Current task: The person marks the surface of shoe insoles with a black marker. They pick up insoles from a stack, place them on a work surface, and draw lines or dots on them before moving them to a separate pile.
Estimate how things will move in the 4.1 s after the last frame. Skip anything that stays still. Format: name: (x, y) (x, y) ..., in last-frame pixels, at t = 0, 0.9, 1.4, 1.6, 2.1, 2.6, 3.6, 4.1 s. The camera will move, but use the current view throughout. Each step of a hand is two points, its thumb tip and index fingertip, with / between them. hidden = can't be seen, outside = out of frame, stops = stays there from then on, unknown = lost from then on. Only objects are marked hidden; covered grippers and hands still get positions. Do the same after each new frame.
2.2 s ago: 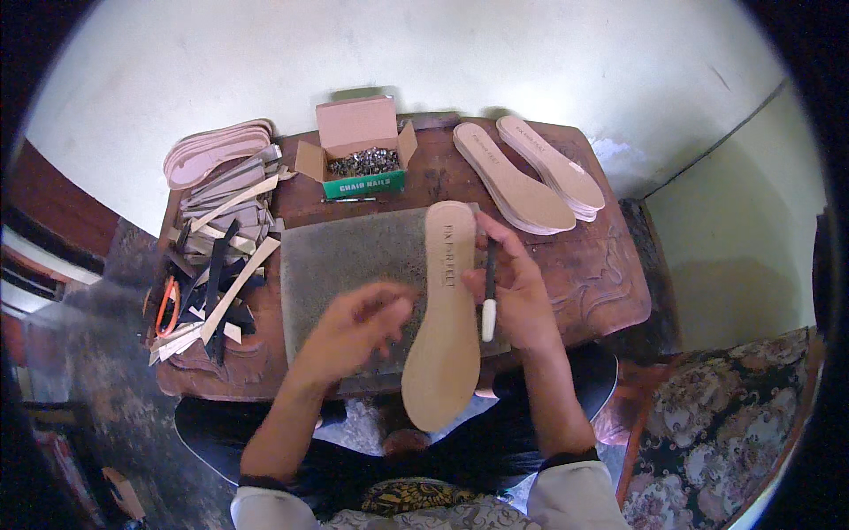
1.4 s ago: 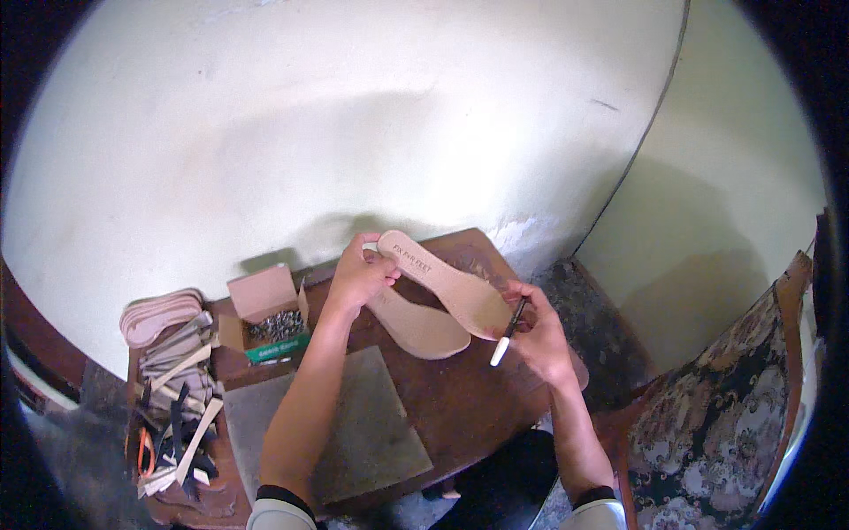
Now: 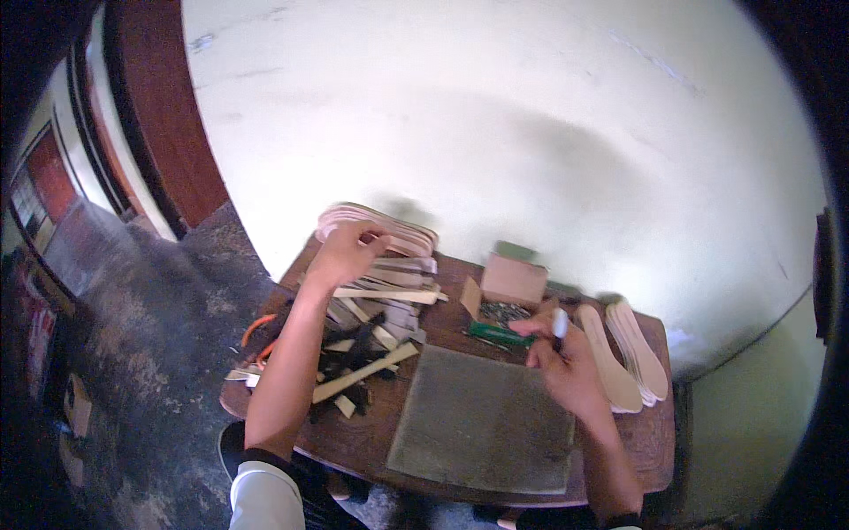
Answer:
black marker with white cap: (558, 331) (406, 234) (456, 285) (513, 375) (530, 423) (528, 431) (574, 433) (529, 456)
tan printed insole: (385, 236) (371, 231) (395, 274) (452, 361) (480, 436) (496, 445) (503, 442) (502, 438)
stack of tan insoles: (381, 228) (370, 238) (396, 283) (451, 367) (479, 440) (495, 447) (503, 442) (501, 438)
left hand: (389, 242)/(384, 232) (325, 241)/(330, 220) (316, 300)/(333, 267) (374, 381)/(387, 346) (423, 464)/(439, 408) (444, 480)/(471, 421) (451, 486)/(465, 423) (438, 474)/(450, 442)
right hand: (534, 346)/(520, 324) (423, 249)/(425, 233) (461, 317)/(472, 276) (517, 395)/(525, 353) (533, 456)/(531, 409) (545, 453)/(528, 418) (561, 443)/(561, 394) (495, 447)/(498, 432)

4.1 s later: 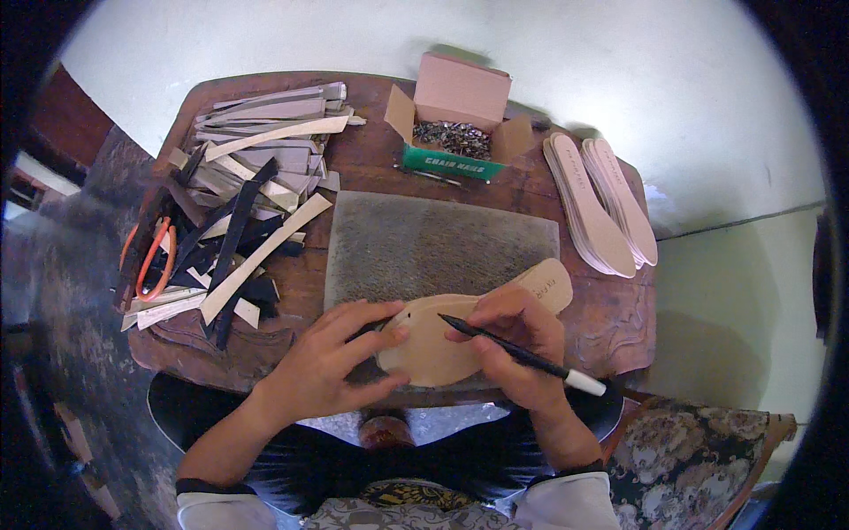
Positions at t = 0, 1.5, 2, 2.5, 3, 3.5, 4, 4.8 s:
black marker with white cap: (521, 354) (493, 362) (490, 361) (491, 360) (491, 360) (504, 356) stops
right hand: (470, 341)/(473, 319) (435, 345)/(450, 334) (433, 343)/(452, 334) (433, 343)/(452, 334) (433, 343)/(450, 332) (448, 334)/(466, 329) stops

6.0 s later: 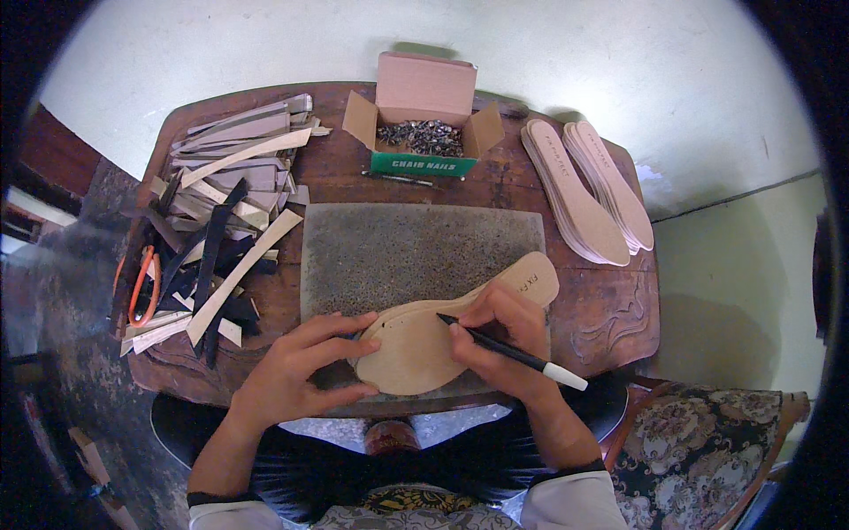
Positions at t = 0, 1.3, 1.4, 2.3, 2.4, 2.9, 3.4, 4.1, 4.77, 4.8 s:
black marker with white cap: (512, 351) (513, 347) (521, 349) (520, 347) (520, 346) (520, 346) (527, 344) (503, 383) (495, 399) (495, 399)
right hand: (455, 330)/(471, 325) (456, 331)/(473, 324) (463, 329)/(480, 323) (463, 328)/(480, 323) (463, 328)/(480, 323) (463, 329)/(479, 322) (467, 325)/(485, 321) (441, 376)/(456, 363) (435, 395)/(447, 383) (434, 395)/(447, 383)

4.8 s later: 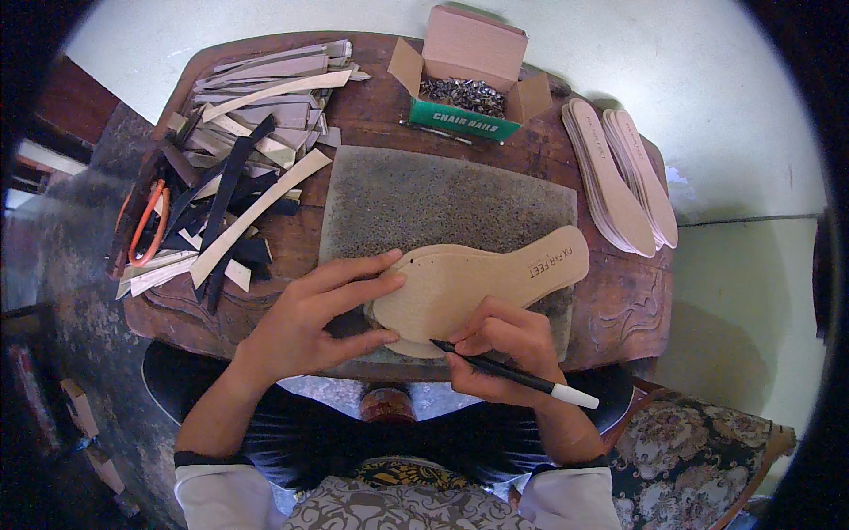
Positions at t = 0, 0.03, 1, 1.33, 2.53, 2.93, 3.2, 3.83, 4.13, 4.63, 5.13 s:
black marker with white cap: (515, 374) (515, 374) (513, 372) (512, 371) (523, 369) (524, 368) (522, 368) (560, 340) stops
right hand: (451, 364)/(467, 351) (451, 363)/(467, 351) (451, 362)/(465, 351) (452, 363)/(468, 350) (463, 360)/(477, 349) (463, 359)/(475, 347) (461, 361)/(475, 346) (499, 337)/(518, 326) stops

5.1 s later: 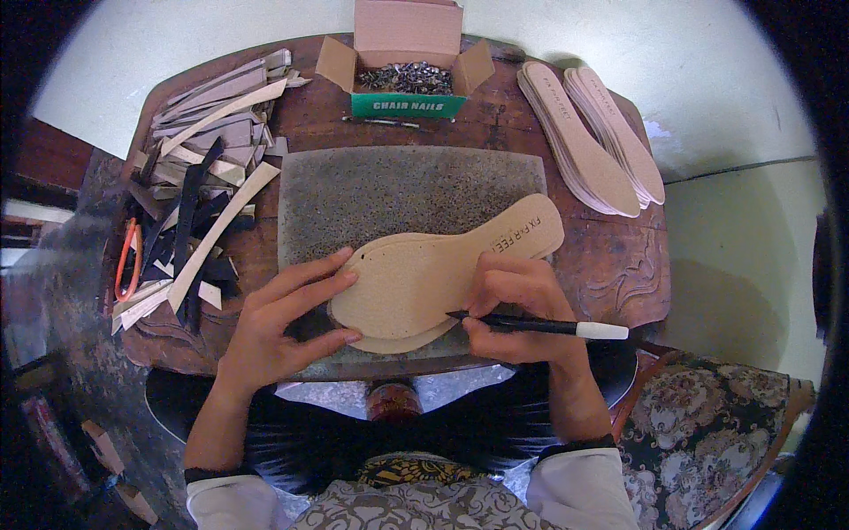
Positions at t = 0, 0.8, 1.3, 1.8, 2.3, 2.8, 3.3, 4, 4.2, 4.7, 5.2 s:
black marker with white cap: (537, 323) (536, 324) (547, 316) (544, 318) (543, 317) (543, 317) (556, 306) (499, 295) (504, 294) (517, 292) (531, 289)
right hand: (470, 326)/(488, 314) (470, 327)/(489, 315) (483, 319)/(500, 308) (480, 321)/(498, 309) (478, 322)/(498, 308) (477, 321)/(499, 307) (483, 312)/(499, 290) (455, 333)/(446, 257) (456, 336)/(449, 262) (460, 336)/(459, 255) (472, 339)/(473, 255)

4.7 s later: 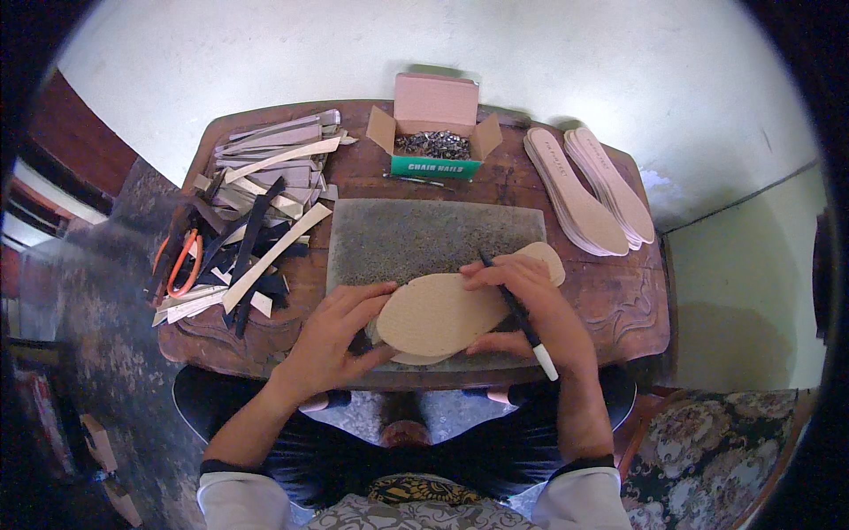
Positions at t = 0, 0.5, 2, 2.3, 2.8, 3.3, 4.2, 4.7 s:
black marker with white cap: (519, 315) (529, 311) (596, 339) (628, 309) (657, 249) (631, 227) (601, 304) (497, 333)
tan printed insole: (470, 303) (476, 303) (520, 293) (562, 253) (630, 182) (600, 181) (616, 183) (616, 183)
left hand: (392, 351)/(394, 306) (395, 358)/(399, 332) (525, 261)/(524, 202) (552, 213)/(545, 185) (608, 137)/(593, 126) (563, 142)/(554, 133) (392, 344)/(395, 309) (396, 373)/(401, 334)
right hand: (471, 352)/(473, 285) (481, 353)/(483, 284) (540, 333)/(563, 283) (586, 292)/(608, 253) (626, 248)/(669, 201) (609, 232)/(636, 190) (557, 277)/(557, 258) (439, 322)/(447, 305)

